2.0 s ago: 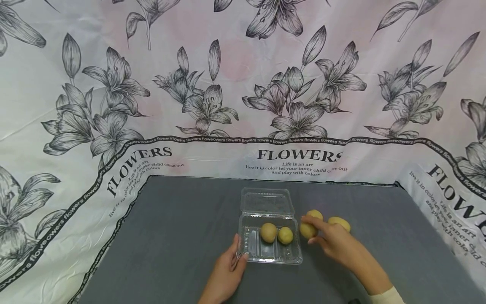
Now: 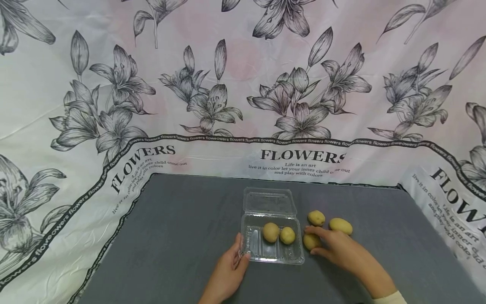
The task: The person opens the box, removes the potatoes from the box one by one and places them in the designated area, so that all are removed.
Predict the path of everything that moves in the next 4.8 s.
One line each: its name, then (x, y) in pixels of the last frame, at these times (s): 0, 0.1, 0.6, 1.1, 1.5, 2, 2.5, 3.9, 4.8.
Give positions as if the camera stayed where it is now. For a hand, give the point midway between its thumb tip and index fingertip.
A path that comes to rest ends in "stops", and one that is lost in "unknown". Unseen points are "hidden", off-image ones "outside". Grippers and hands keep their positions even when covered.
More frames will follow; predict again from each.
right hand: (310, 240) (310, 240) (310, 237) (299, 227) (282, 227) (276, 230) (273, 231) (267, 233) (265, 237)

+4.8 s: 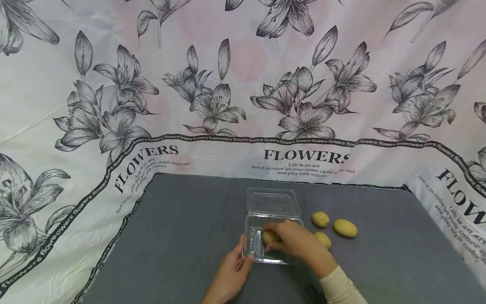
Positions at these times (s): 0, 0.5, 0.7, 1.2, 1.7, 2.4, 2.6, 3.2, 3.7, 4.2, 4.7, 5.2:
brownish yellow potato: (270, 238) (270, 237) (272, 237) (275, 235) (283, 230) (295, 229) (299, 229) (312, 229) (326, 229) (335, 232) (341, 237) (343, 241)
right hand: (268, 238) (270, 238) (271, 238) (274, 235) (281, 231) (294, 230) (297, 230) (310, 230) (324, 230) (332, 233) (338, 237) (339, 241)

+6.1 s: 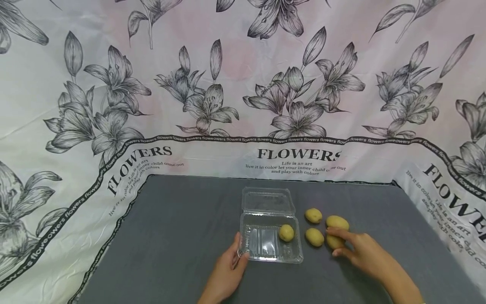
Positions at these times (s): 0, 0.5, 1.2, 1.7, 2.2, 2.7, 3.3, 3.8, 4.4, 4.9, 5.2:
right hand: (331, 241) (330, 242) (330, 241) (324, 233) (301, 230) (286, 233) (285, 236) (286, 239) (285, 239) stops

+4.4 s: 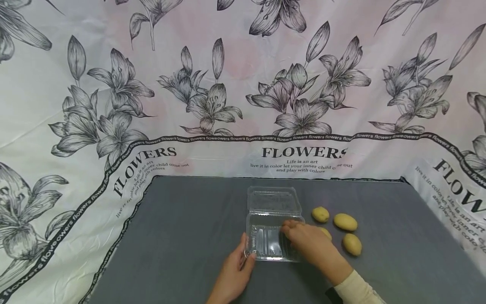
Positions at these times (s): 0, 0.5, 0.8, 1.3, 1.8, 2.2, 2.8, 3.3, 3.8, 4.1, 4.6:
small round yellow potato: (290, 232) hidden hidden hidden hidden hidden hidden hidden (323, 222) (331, 224) (344, 226)
right hand: (292, 238) (290, 235) (289, 236) (286, 237) (286, 232) (291, 232) (307, 224) (314, 223) (324, 223) (330, 223) (341, 224)

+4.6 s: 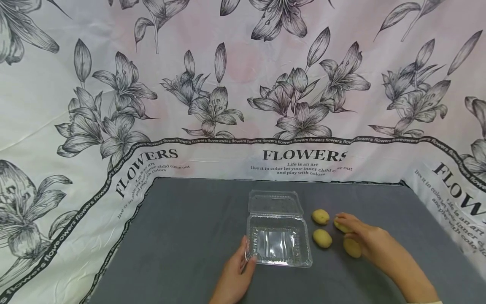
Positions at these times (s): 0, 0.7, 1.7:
small round yellow potato: (344, 228) (363, 231) (374, 241)
right hand: (341, 226) (358, 231) (370, 243)

